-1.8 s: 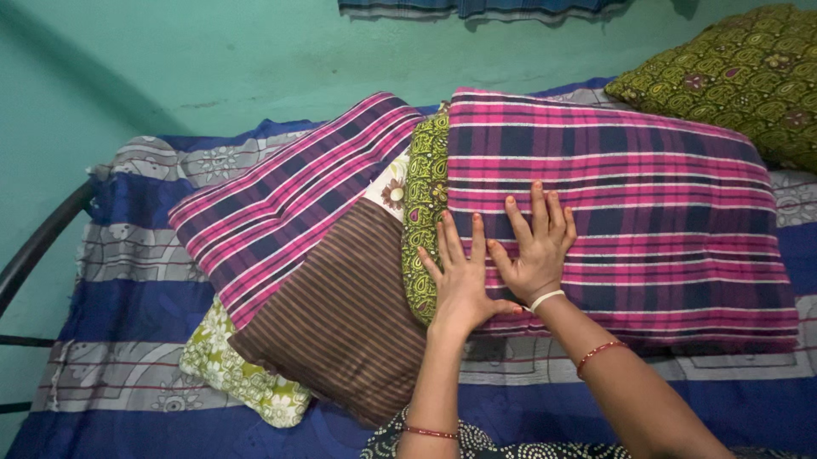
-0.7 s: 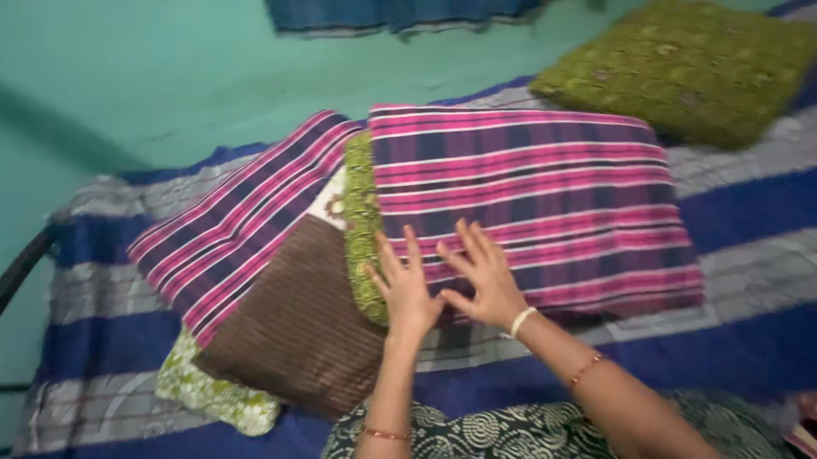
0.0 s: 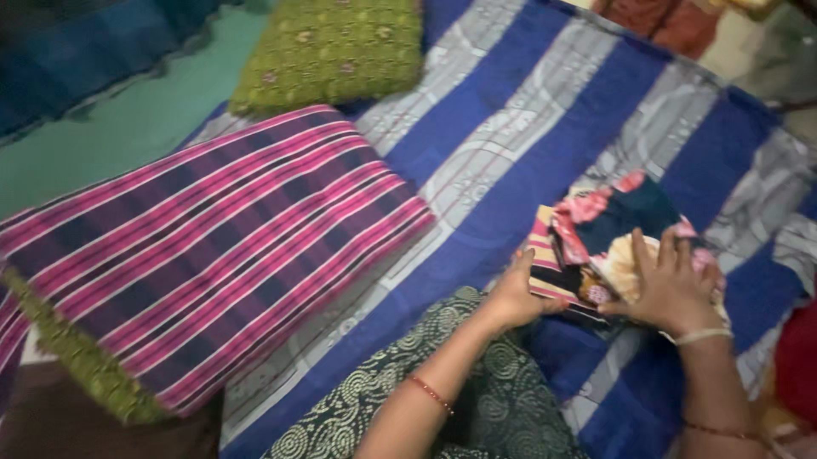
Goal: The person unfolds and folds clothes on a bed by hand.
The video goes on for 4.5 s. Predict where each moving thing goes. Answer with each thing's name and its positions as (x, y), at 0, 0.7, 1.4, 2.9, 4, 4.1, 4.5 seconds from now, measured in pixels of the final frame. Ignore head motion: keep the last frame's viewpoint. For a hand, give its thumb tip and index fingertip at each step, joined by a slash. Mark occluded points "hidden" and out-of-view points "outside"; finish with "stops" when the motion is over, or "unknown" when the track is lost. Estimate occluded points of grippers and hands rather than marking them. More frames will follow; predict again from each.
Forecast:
navy pillowcase with pink flowers: (632, 236) (627, 200) (281, 282) outside outside outside outside
stack of folded patterned cloths: (594, 280) (588, 231) (207, 411) outside stops
left hand: (568, 309)/(533, 246) (578, 336)/(554, 289) (269, 423)/(229, 395) outside outside outside outside
right hand: (601, 311)/(640, 232) (621, 261)/(638, 247) (305, 384)/(262, 342) outside outside outside outside

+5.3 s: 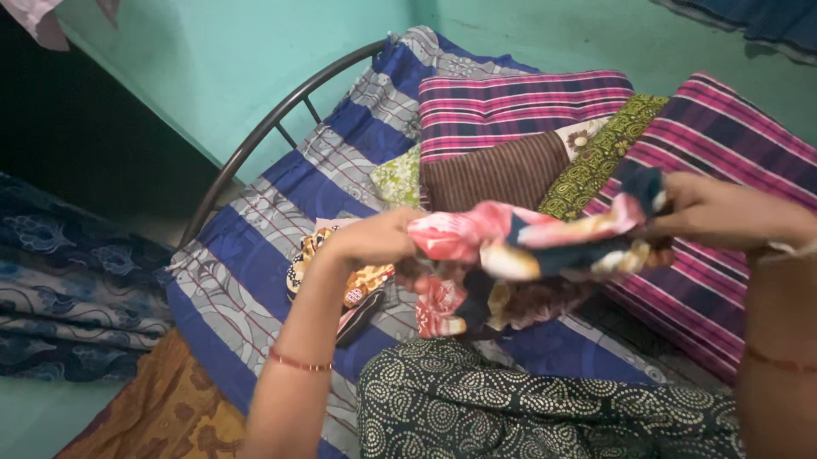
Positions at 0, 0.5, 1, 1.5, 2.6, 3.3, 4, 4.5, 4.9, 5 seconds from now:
navy pillowcase with pink flowers: (523, 255) (417, 152) (423, 179) (422, 180) (403, 165) (439, 126) (437, 115) (438, 211) (409, 87) (437, 99)
left hand: (424, 253)/(437, 256) (438, 217)/(416, 187) (450, 289)/(437, 269) (457, 272)/(448, 252) (288, 179)/(267, 173) (245, 179)/(218, 153) (328, 216)/(308, 197) (389, 288)/(399, 268) (319, 166)/(276, 111) (349, 184)/(315, 127)
right hand: (634, 221)/(635, 225) (490, 190)/(505, 133) (463, 295)/(456, 275) (466, 307)/(466, 283) (530, 150)/(513, 140) (566, 46)/(551, 68) (567, 74)/(570, 97) (526, 172)/(516, 175) unknown

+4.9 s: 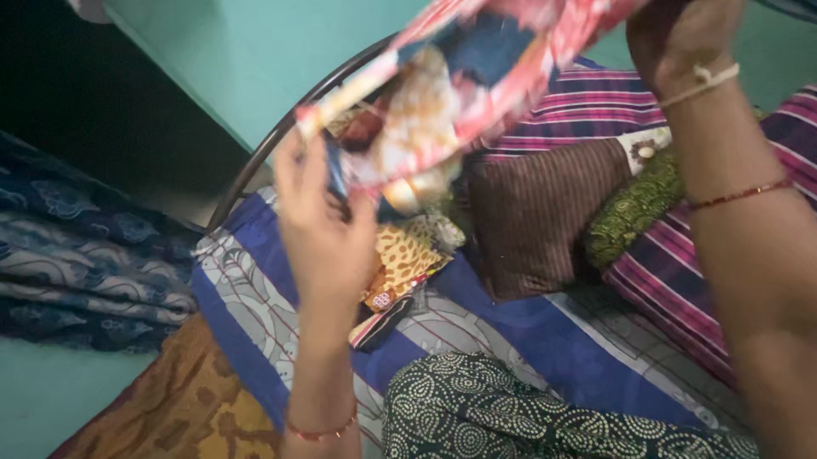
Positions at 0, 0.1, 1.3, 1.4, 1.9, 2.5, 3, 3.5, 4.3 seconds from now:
pink and navy plaid pillow: (702, 255) (702, 255) (702, 255) (702, 255) outside outside outside outside outside
navy pillowcase with pink flowers: (453, 96) (481, 109) (482, 210) stops
left hand: (358, 189)/(317, 129) (388, 207)/(357, 147) (644, 334)/(649, 266) (651, 310)/(632, 244) (655, 286)/(608, 239) (780, 264)/(735, 245) (777, 264)/(744, 248) (632, 207)/(657, 202) (551, 261)/(546, 247)

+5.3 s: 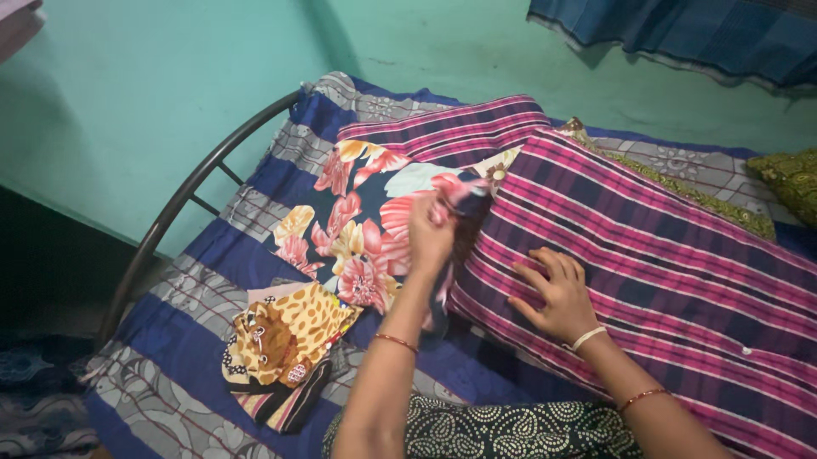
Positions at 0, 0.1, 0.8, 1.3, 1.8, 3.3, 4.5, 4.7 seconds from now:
pink and navy plaid pillow: (645, 287) (645, 287) (645, 287) (645, 287) (645, 287) (625, 289) (618, 257) (618, 252)
navy pillowcase with pink flowers: (377, 229) (370, 229) (379, 223) (368, 222) (373, 211) (396, 217) (379, 212) (379, 214)
left hand: (452, 219)/(440, 197) (444, 197)/(421, 170) (473, 245)/(449, 219) (437, 199)/(444, 200) (380, 223)/(377, 199) (448, 303)/(465, 265) (474, 204)/(471, 173) (467, 185)/(464, 150)
right hand: (512, 300)/(516, 265) (512, 300)/(516, 265) (511, 301)/(514, 267) (513, 278)/(518, 252) (482, 187)/(465, 175) (612, 175)/(623, 161) (526, 190)/(550, 154) (525, 193)/(547, 154)

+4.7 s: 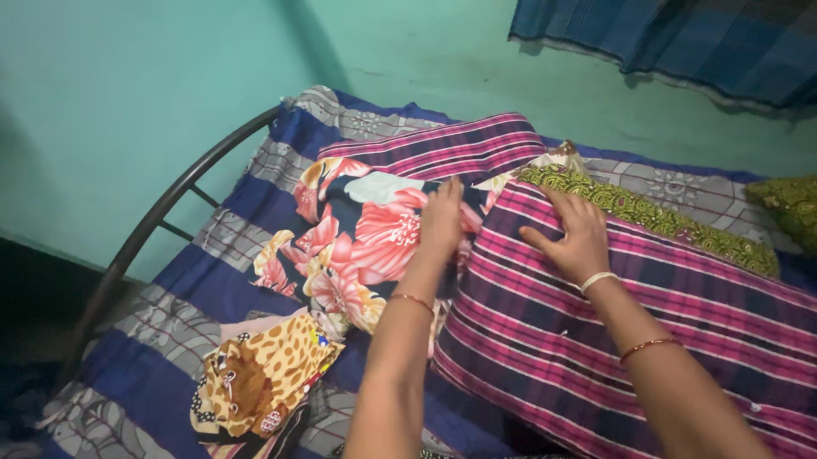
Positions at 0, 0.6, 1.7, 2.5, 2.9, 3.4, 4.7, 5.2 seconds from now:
pink and navy plaid pillow: (632, 325) (644, 337) (638, 357) (654, 360) (654, 360) (654, 360) (662, 334) (671, 359)
navy pillowcase with pink flowers: (364, 242) (364, 251) (372, 255) (384, 244) (392, 256) (381, 258) (378, 250) (401, 260)
left hand: (458, 214)/(455, 176) (454, 197)/(453, 195) (466, 256)/(500, 211) (423, 346)/(417, 308) (455, 353)/(448, 310) (477, 304)/(457, 263) (509, 180)/(508, 181) (541, 202)/(533, 165)
right hand: (521, 232)/(545, 188) (524, 234)/(541, 200) (508, 249)/(516, 224) (487, 381)/(465, 324) (502, 384)/(476, 319) (495, 350)/(484, 305) (519, 235)/(535, 202) (534, 239)/(570, 198)

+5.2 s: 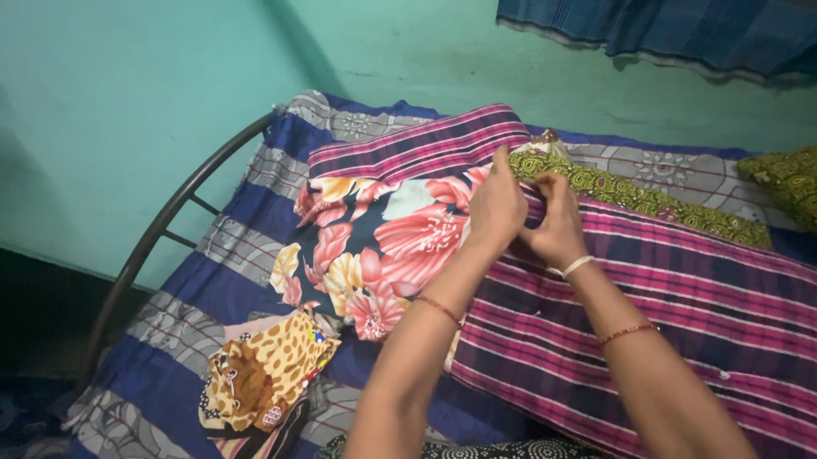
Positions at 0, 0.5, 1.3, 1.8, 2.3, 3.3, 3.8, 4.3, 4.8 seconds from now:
pink and navy plaid pillow: (632, 325) (631, 322) (638, 342) (649, 349) (636, 306) (632, 372) (635, 339) (614, 346) (620, 337)
navy pillowcase with pink flowers: (383, 249) (401, 250) (398, 239) (405, 229) (400, 226) (372, 265) (420, 248) (418, 237) (422, 233)
left hand: (514, 184)/(504, 149) (526, 252)/(509, 226) (439, 311)/(438, 309) (477, 304)/(460, 285) (481, 286)/(465, 284) (487, 210)/(481, 207) (560, 244)/(553, 221) (437, 334)/(432, 329) (443, 328)/(426, 323)
right hand: (510, 220)/(541, 178) (517, 215)/(517, 180) (495, 360)/(482, 332) (471, 335)/(468, 305) (532, 183)/(567, 144) (501, 276)/(520, 238) (574, 202)/(584, 182) (485, 352)/(481, 318) (493, 368)/(476, 340)

